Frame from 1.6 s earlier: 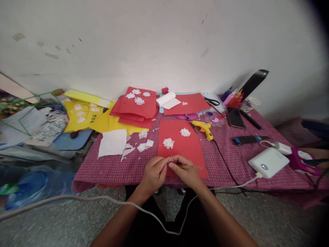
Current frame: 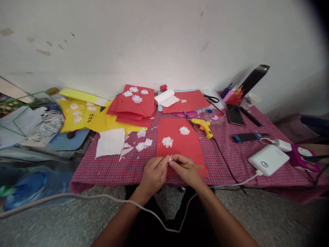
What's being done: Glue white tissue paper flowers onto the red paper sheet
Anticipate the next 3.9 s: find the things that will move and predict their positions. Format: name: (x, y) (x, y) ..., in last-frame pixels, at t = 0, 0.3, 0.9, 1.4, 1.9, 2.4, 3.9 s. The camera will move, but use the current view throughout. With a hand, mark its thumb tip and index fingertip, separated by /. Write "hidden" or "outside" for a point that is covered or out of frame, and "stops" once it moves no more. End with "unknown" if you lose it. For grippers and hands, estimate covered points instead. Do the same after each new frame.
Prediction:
small white tissue paper square: (171, 158) (170, 158) (170, 158) (170, 159) (170, 159) (167, 160) (154, 157)
thin wooden stick: (196, 167) (195, 166) (194, 167) (195, 168) (193, 166) (192, 169) (195, 155)
left hand: (165, 166)/(171, 156) (165, 166)/(171, 156) (165, 166)/(171, 157) (165, 166)/(170, 157) (166, 166)/(171, 158) (166, 164)/(170, 161) (156, 158)/(154, 158)
right hand: (170, 161)/(171, 165) (170, 161)/(171, 165) (170, 162)/(172, 165) (171, 161)/(171, 164) (171, 159)/(170, 165) (169, 162)/(168, 166) (177, 155)/(178, 155)

